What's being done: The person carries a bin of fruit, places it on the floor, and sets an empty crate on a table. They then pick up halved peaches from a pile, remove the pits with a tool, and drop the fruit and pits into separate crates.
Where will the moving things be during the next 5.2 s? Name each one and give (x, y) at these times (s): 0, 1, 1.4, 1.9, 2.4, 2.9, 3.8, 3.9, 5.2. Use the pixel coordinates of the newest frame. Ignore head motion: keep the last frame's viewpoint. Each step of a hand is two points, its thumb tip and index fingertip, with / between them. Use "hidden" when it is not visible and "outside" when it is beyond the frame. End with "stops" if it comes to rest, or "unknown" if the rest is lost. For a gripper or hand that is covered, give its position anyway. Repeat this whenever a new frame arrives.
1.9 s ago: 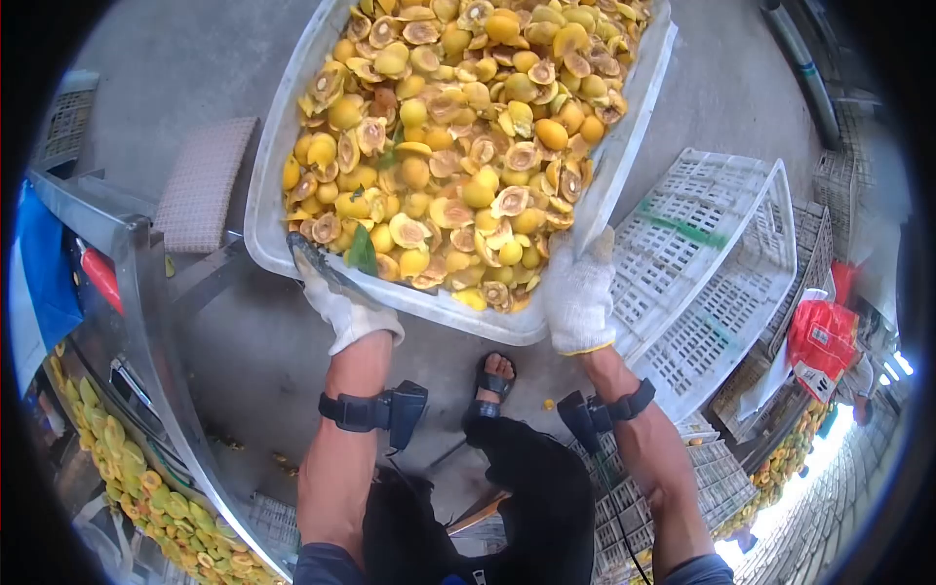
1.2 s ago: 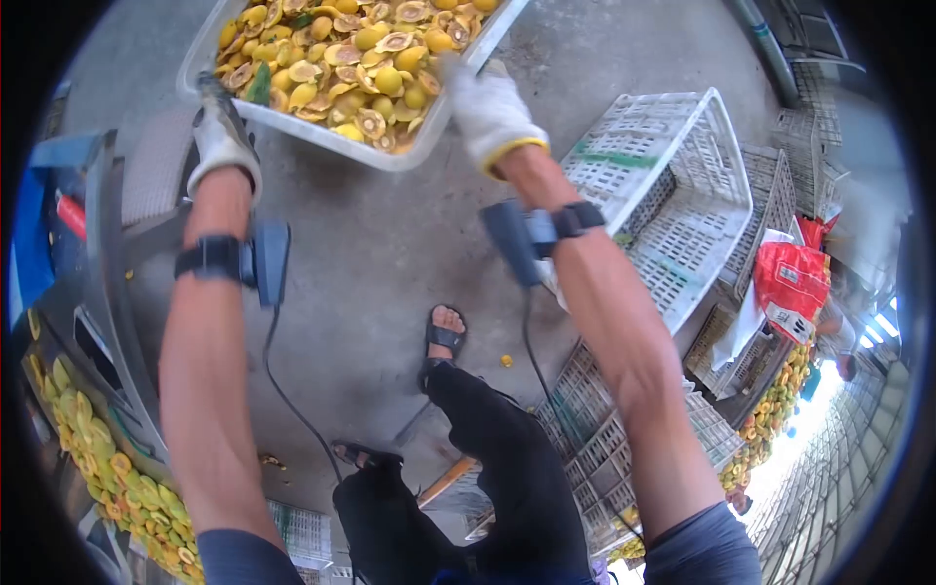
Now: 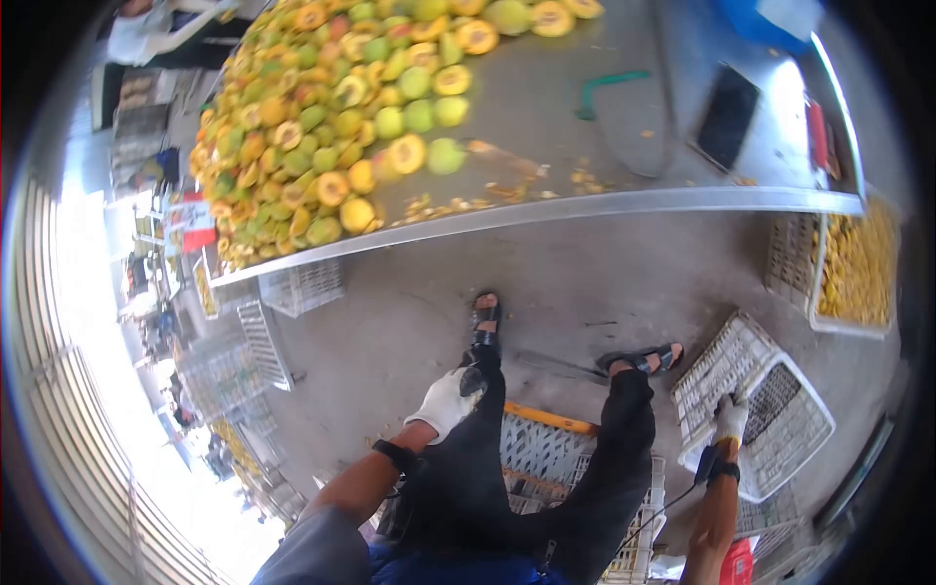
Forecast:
empty white crate with green marks: (755, 405) (733, 381) (749, 392) (754, 384) (650, 333) (597, 311) (439, 263) (426, 263) (368, 262)
left hand: (481, 391)/(474, 374) (450, 417)/(450, 403) (453, 401)/(448, 391) (459, 400)/(457, 395) (431, 394)/(430, 387) (444, 366)/(437, 351) (437, 328)/(455, 323) (434, 319)/(443, 314) (334, 281)/(315, 278)
right hand: (725, 395)/(725, 397) (570, 388)/(579, 387) (723, 394)/(731, 404) (760, 416)/(762, 409) (672, 309)/(680, 324) (600, 359)/(615, 329) (443, 324)/(446, 315) (428, 327)/(432, 320) (415, 342)/(423, 333)

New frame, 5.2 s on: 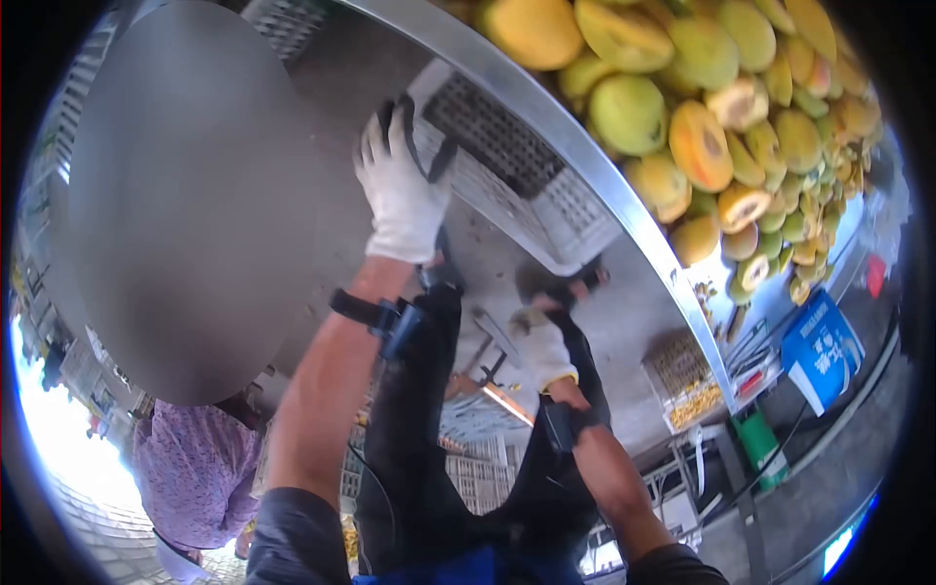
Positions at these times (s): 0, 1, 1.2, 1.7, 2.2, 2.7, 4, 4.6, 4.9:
folding stool with orange frame and woven seat: (483, 412) (441, 375) (460, 358) (396, 289) (376, 264) (437, 290) hidden hidden hidden
left hand: (448, 147)/(406, 101) (440, 226)/(426, 214) (443, 218)/(428, 208) (434, 196)/(415, 190) (473, 209)/(454, 198) (524, 218)/(521, 194) (294, 265)/(323, 247) (498, 328)/(521, 308) (461, 361)/(486, 350)
right hand: (508, 332)/(514, 318) (468, 356)/(470, 353) (478, 329)/(476, 324) (425, 293)/(419, 285) (415, 254)/(407, 243) (452, 247)/(454, 229) (508, 348)/(523, 342) (535, 381)/(538, 376) (502, 432)/(501, 420)

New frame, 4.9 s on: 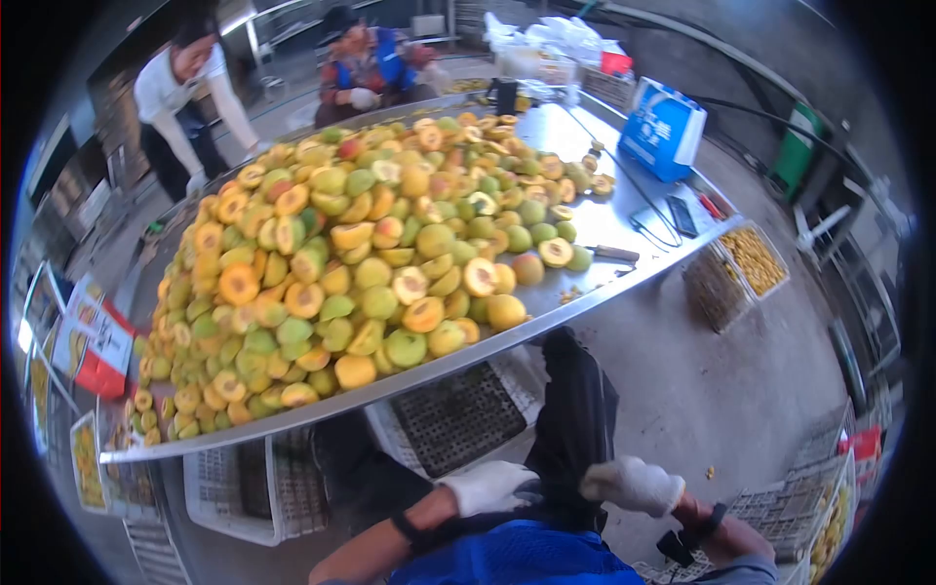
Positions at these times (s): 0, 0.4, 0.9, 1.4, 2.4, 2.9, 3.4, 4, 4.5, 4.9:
pitting tool with wooden handle: (614, 254) (614, 254) (614, 235) (562, 249) (473, 442) (445, 443) (408, 444) stops
left hand: (527, 502)/(535, 484) (438, 366)/(436, 337) (438, 362)/(432, 334) (438, 366)/(431, 335) (369, 441)/(370, 421) (341, 429)/(366, 410) (371, 428)/(364, 414) (360, 427)/(378, 415) (352, 428)/(373, 412) (381, 421)/(379, 409)
right hand: (590, 490)/(587, 489) (613, 253)/(612, 240) (608, 240)/(614, 230) (556, 249)/(567, 232) (453, 456)/(456, 443) (431, 455)/(426, 439) (399, 456)/(408, 442) (399, 449)/(409, 443) (397, 446)/(403, 441) (397, 450)/(400, 447)

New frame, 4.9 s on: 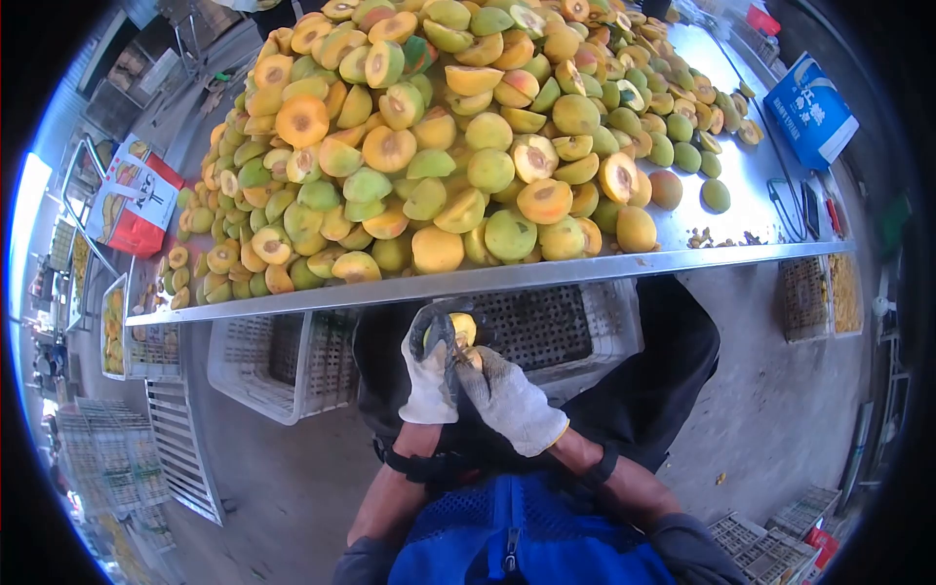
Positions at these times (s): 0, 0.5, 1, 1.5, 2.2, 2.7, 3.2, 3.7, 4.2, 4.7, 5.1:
white perforated plastic crate: (282, 363) (282, 363) (282, 363) (282, 363) (282, 363) (283, 360) (297, 387) (284, 392) stops
pitting tool with wooden handle: (469, 354) (473, 360) (480, 360) (504, 352) (544, 330) (507, 360) (506, 372) (510, 363) (525, 334) (467, 351) (441, 340)
yellow-green peach half: (458, 331) (459, 334) (476, 338) (500, 341) (413, 345) (269, 326) (269, 326) hidden hidden hidden hidden
yellow-orange peach half: (437, 249) (437, 249) (437, 249) (437, 249) (437, 249) (437, 249) (437, 249) (434, 245) (430, 241) (413, 319) (429, 322)
left hand: (457, 328)/(456, 309) (469, 336)/(469, 310) (464, 327)/(471, 315) (468, 319)/(492, 324) (376, 326)/(404, 310) (308, 395)/(297, 385) (334, 457)/(324, 448) (446, 271)/(423, 219) (450, 257)/(410, 209) (407, 321)/(408, 289) (399, 318)/(419, 297)
right hand: (465, 367)/(467, 361) (464, 373)/(466, 396) (477, 375)/(472, 399) (509, 367)/(499, 397) (545, 342)/(545, 354) (511, 374)/(525, 365) (503, 380)/(519, 373) (502, 371)/(514, 365) (517, 350)/(516, 352) (466, 370)/(474, 349) (437, 361)/(449, 347)

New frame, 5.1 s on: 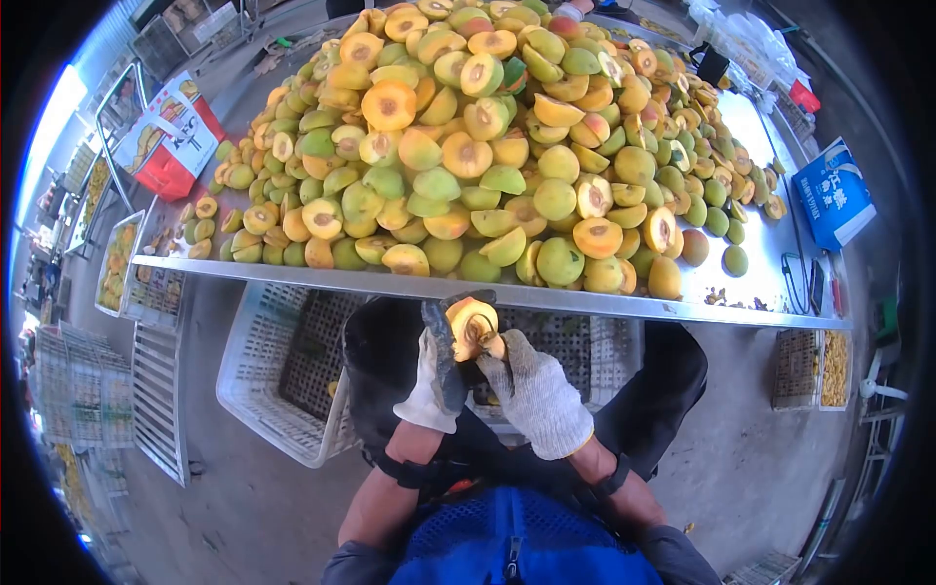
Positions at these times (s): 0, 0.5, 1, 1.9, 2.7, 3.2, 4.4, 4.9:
pitting tool with wooden handle: (493, 344) (496, 358) (500, 365) (562, 361) (538, 352) (504, 308) (473, 351) (484, 366)
yellow-orange peach half: (471, 326) (486, 332) (492, 348) (452, 344) hidden hidden hidden hidden
yellow peach half: (405, 260) (405, 260) (405, 260) (405, 260) (409, 259) (402, 248) (459, 328) (484, 340)
left hand: (451, 316)/(469, 301) (476, 340)/(478, 309) (488, 340)/(497, 325) (428, 325)/(448, 308) (413, 270)/(408, 227) (392, 252)/(391, 213) (416, 308)/(450, 300) (467, 323)/(478, 309)
right hand: (486, 363)/(498, 352) (489, 377)/(493, 370) (504, 382)/(494, 409) (575, 359)/(558, 385) (529, 366)/(521, 368) (487, 327)/(488, 320) (469, 367)/(477, 360) (482, 384)/(473, 408)

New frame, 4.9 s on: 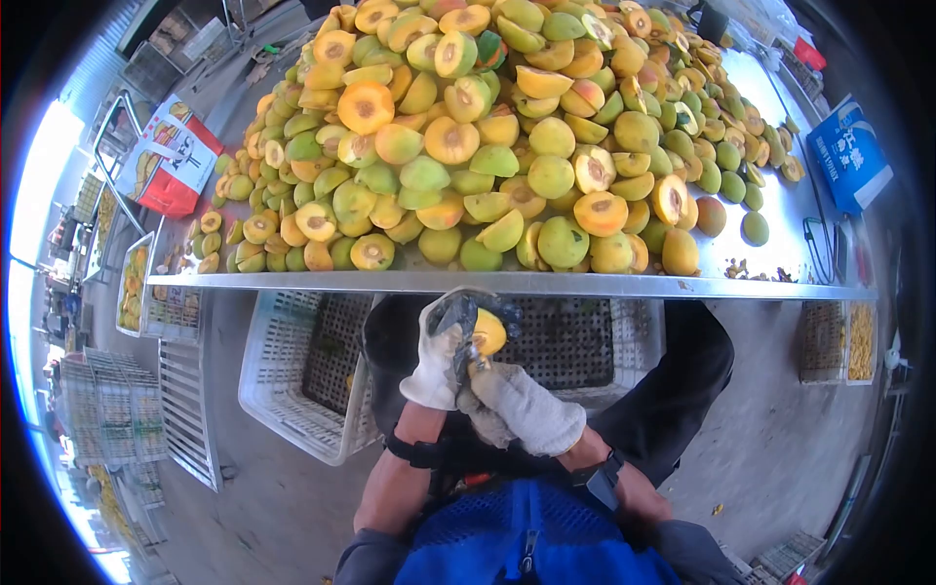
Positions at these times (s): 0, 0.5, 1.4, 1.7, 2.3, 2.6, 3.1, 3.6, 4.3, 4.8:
pitting tool with wooden handle: (481, 363) (546, 352) (568, 336) (501, 337) (496, 335) (496, 337) (496, 331) (493, 329) stops
red-blushed peach half: (398, 143) (398, 143) (376, 179) (472, 307) (472, 317) (477, 320) (474, 309) stops
left hand: (461, 318)/(475, 300) (431, 305)/(485, 299) (396, 202)/(374, 147) (459, 310)/(472, 269) (439, 304)/(477, 293) (448, 303)/(476, 297) (440, 306)/(473, 289) (438, 292)/(478, 288) (434, 286)/(469, 280) (437, 281)/(474, 284)
right hand: (480, 381)/(473, 406) (551, 373)/(538, 402) (561, 348)/(551, 361) (497, 356)/(500, 341) (489, 353)/(496, 342) (490, 355)/(488, 343) (491, 345)/(494, 338) (490, 344)/(488, 340) (483, 343)/(482, 330) (484, 338)/(485, 328)

